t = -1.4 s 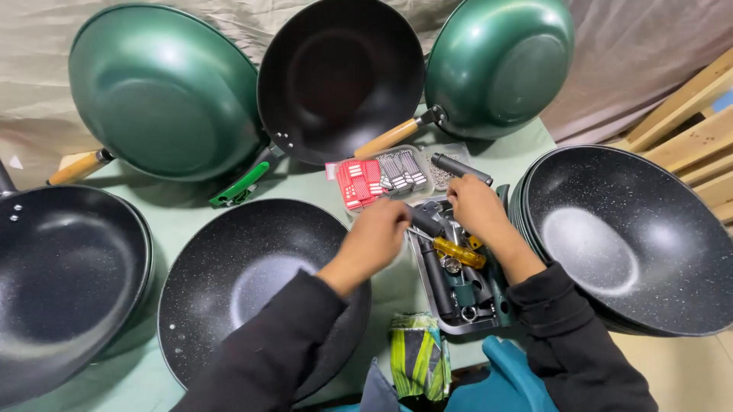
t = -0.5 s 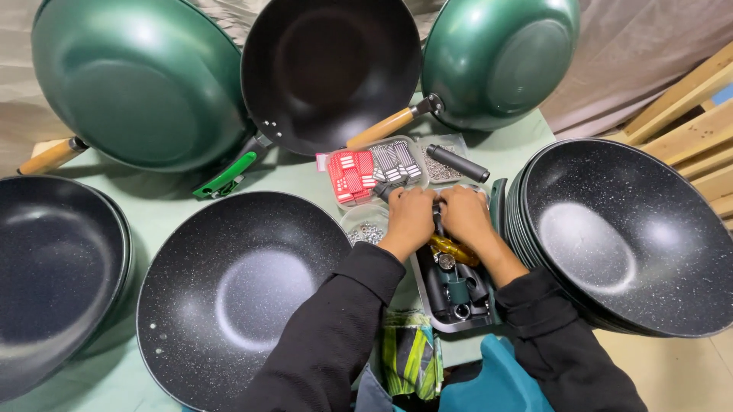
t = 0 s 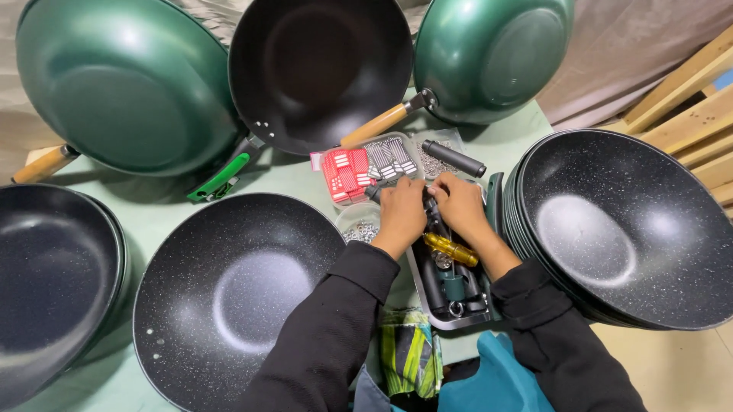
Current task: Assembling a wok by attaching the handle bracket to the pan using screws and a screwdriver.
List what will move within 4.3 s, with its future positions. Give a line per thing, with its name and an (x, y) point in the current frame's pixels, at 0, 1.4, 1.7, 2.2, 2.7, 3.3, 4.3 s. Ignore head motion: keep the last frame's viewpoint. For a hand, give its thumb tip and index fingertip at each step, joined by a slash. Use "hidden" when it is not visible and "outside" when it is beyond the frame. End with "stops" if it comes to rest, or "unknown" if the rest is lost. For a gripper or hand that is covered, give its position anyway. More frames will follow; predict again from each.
metal handle bracket: hidden hidden (434, 186) (317, 228) (173, 322) (84, 386) (120, 364)
left hand: (415, 205)/(424, 188) (425, 202)/(431, 193) (431, 180)/(430, 179) (335, 233)/(326, 200) (169, 324)/(161, 310) (76, 384)/(50, 372) (129, 358)/(131, 347)
right hand: (432, 188)/(432, 190) (460, 203)/(460, 198) (445, 185)/(442, 180) (346, 234)/(329, 232) (259, 299)/(265, 288) (305, 313)/(301, 307) (304, 314)/(300, 309)

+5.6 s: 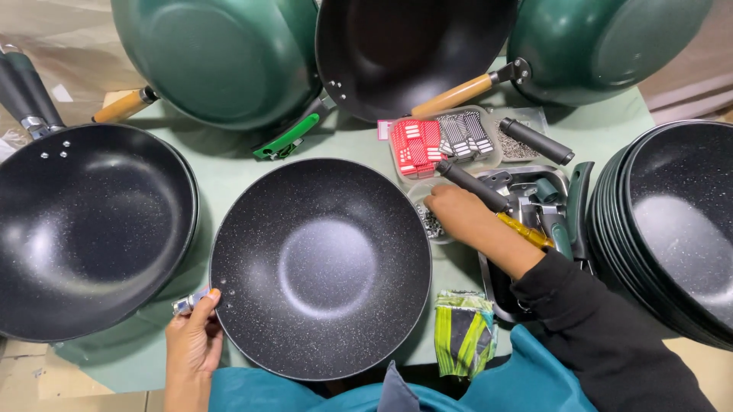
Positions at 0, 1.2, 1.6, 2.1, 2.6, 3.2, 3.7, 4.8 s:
left hand: (218, 294)/(205, 293) (222, 293)/(216, 284) (225, 287)/(215, 292) (222, 294)/(216, 285) (221, 292)/(215, 285) (223, 292)/(216, 283) (223, 292)/(216, 283) (213, 285)/(213, 288)
right hand: (448, 211)/(439, 212) (354, 217)/(353, 212) (259, 274)/(257, 272) (370, 177)/(374, 176) (443, 202)/(438, 199) (443, 203)/(440, 203) (443, 199)/(440, 203) (275, 244)/(271, 247)

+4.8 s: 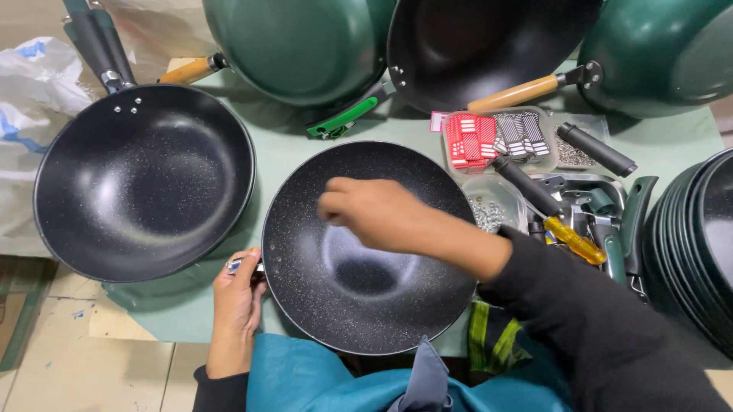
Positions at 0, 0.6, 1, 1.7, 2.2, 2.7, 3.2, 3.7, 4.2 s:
left hand: (259, 252)/(258, 254) (231, 249)/(244, 253) (240, 252)/(241, 250) (238, 251)/(242, 249) (232, 252)/(236, 252) stops
right hand: (334, 215)/(330, 218) (244, 246)/(245, 247) (249, 244)/(245, 246) (285, 261)/(284, 257) (282, 243)/(280, 238) (284, 245)/(282, 241) (280, 247)/(278, 243) (275, 249)/(273, 247) (277, 243)/(255, 241)

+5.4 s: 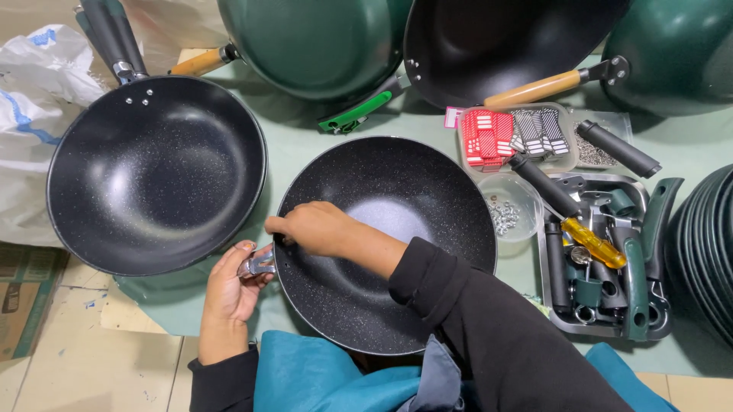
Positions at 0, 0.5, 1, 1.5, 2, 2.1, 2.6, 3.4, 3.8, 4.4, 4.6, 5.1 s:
left hand: (250, 248)/(253, 245) (251, 246)/(254, 246) (258, 241)/(257, 240) (256, 241)/(255, 240) (254, 248)/(256, 247) (252, 249)/(255, 248) (268, 245)/(267, 246) (267, 254)/(269, 254) (264, 254)/(267, 253) (290, 248)/(282, 244) (291, 251)/(280, 245) (282, 252)/(273, 251)
right hand: (295, 234)/(267, 228) (286, 240)/(288, 237) (285, 243)/(290, 241) (287, 243)/(283, 232) (288, 241)/(273, 239) (288, 241)/(271, 240) (288, 242)/(272, 241) (288, 241)/(272, 242) (289, 240)/(273, 241) (291, 239)/(272, 241) (293, 240)/(265, 238) (292, 241)/(267, 238)

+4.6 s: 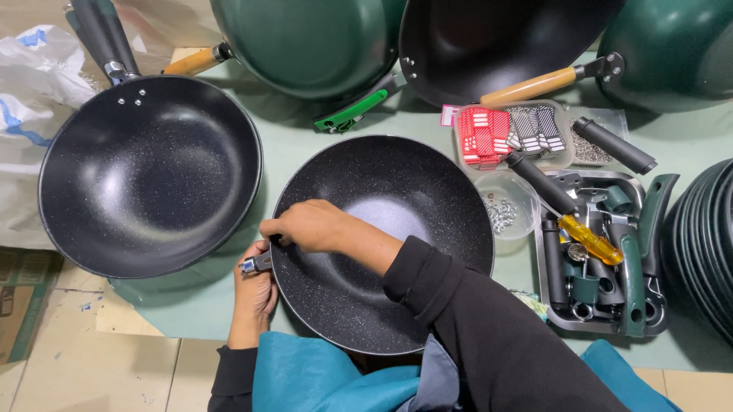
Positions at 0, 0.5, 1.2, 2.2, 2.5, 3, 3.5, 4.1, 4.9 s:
speckled black wok with green outside, no handle: (381, 243) (381, 242) (381, 243) (370, 241) (370, 229) (409, 208) (422, 240) (440, 239) (434, 241)
metal handle bracket: (255, 264) (254, 265) (256, 261) (239, 262) (251, 212) (391, 105) (507, 155) (527, 169) (529, 174)
left hand: (287, 250)/(276, 245) (278, 252)/(269, 251) (281, 260)/(268, 246) (266, 266)/(254, 243) (270, 201)/(260, 205) (369, 84)/(356, 70) (482, 137)/(476, 142) (512, 146)/(518, 144) (510, 159)/(511, 158)
right hand: (289, 240)/(260, 238) (288, 240)/(262, 237) (266, 275)/(286, 238) (271, 301)/(268, 241) (290, 269)/(270, 192) (418, 193)/(373, 109) (512, 202)/(494, 154) (525, 192)/(514, 180) (522, 184)/(512, 190)

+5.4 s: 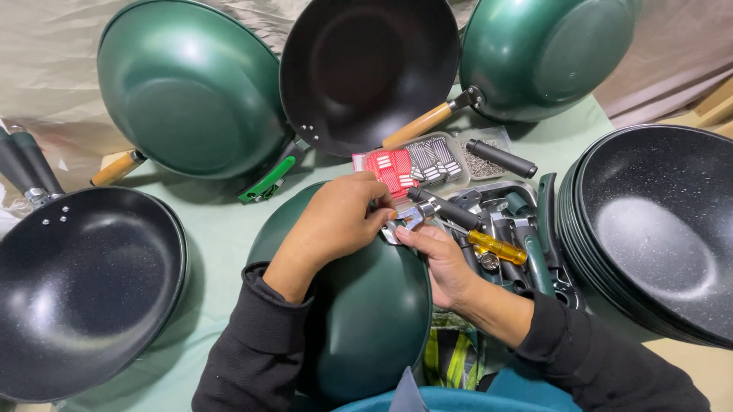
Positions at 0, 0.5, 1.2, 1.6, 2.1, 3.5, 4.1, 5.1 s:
left hand: (386, 213)/(382, 213) (380, 209)/(393, 198) (377, 207)/(389, 203) (380, 209)/(388, 204) (383, 206)/(387, 205) (384, 209)/(388, 210) (378, 209)/(388, 208) (380, 207)/(391, 196)

